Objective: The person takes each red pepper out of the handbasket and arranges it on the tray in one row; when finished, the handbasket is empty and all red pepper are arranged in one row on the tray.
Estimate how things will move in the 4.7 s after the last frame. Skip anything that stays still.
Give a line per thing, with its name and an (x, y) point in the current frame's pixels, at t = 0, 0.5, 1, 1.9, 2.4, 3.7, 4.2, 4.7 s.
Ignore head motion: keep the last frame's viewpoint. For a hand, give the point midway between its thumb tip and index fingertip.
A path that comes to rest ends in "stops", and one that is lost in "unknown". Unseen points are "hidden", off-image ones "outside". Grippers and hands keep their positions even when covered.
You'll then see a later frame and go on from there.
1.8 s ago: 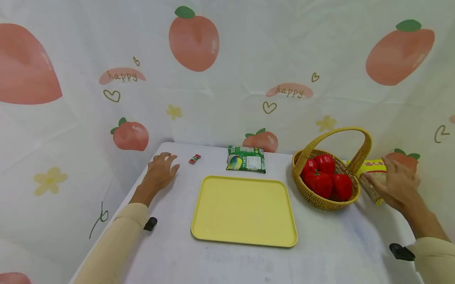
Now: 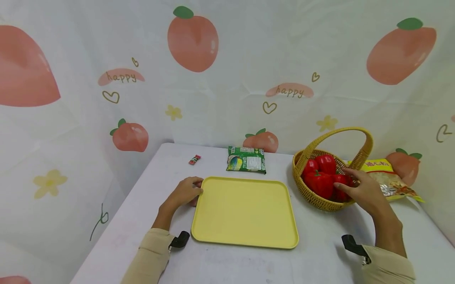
red bell pepper: (343, 188) (342, 188) (345, 177) (328, 168) (312, 170) (253, 186) (233, 187) (219, 187)
right hand: (339, 177) (340, 178) (347, 172) (335, 167) (318, 170) (256, 186) (237, 187) (223, 187)

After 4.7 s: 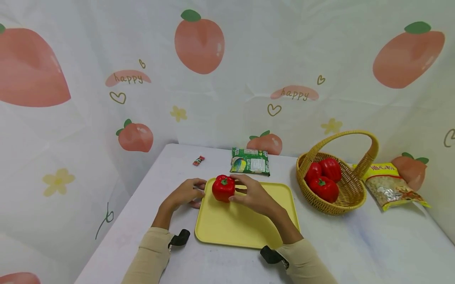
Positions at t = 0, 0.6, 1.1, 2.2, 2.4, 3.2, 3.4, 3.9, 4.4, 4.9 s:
right hand: (227, 188) (221, 189) (220, 187) (280, 170) (295, 169) (330, 178) (328, 181) (323, 184) (323, 185) (327, 182)

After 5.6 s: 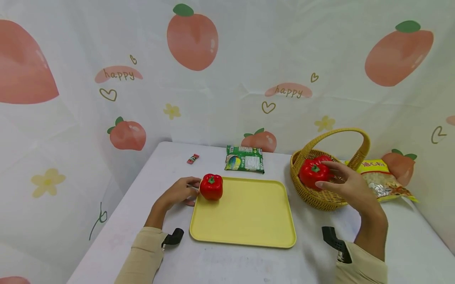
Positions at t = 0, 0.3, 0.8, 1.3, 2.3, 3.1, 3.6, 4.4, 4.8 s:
red bell pepper: (314, 174) (303, 174) (280, 175) (259, 179) (241, 187) (237, 188) stops
right hand: (320, 172) (307, 172) (285, 173) (263, 178) (244, 185) (240, 186) (239, 186) (246, 180) (258, 174)

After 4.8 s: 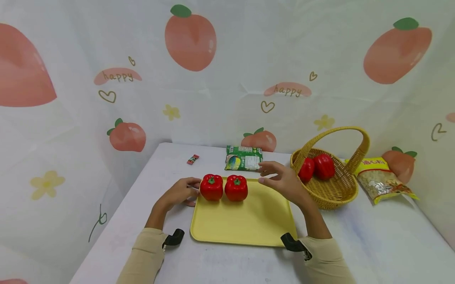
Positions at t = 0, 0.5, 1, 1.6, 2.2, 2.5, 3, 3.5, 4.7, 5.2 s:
right hand: (258, 174) (289, 172) (316, 164) (323, 154) (322, 152) (320, 155) (319, 160) (319, 162) (329, 166) (329, 171)

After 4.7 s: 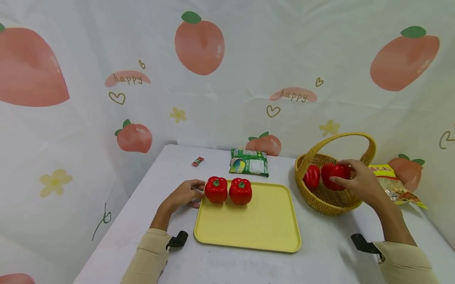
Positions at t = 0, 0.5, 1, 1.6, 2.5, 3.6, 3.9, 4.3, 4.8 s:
red bell pepper: (336, 176) (332, 178) (306, 182) (282, 187) (264, 189) stops
right hand: (334, 172) (334, 176) (308, 185) (285, 191) (267, 195) (265, 191) (265, 191) (266, 189) (275, 184)

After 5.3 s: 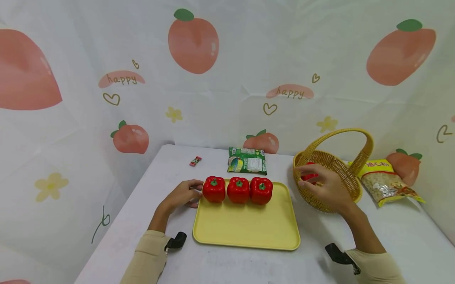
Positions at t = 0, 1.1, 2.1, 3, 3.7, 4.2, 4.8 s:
red bell pepper: (309, 173) (309, 173) (310, 175) (311, 175) (320, 174) stops
right hand: (298, 178) (323, 157) (312, 167) (313, 168) (322, 167) (327, 171) (328, 175)

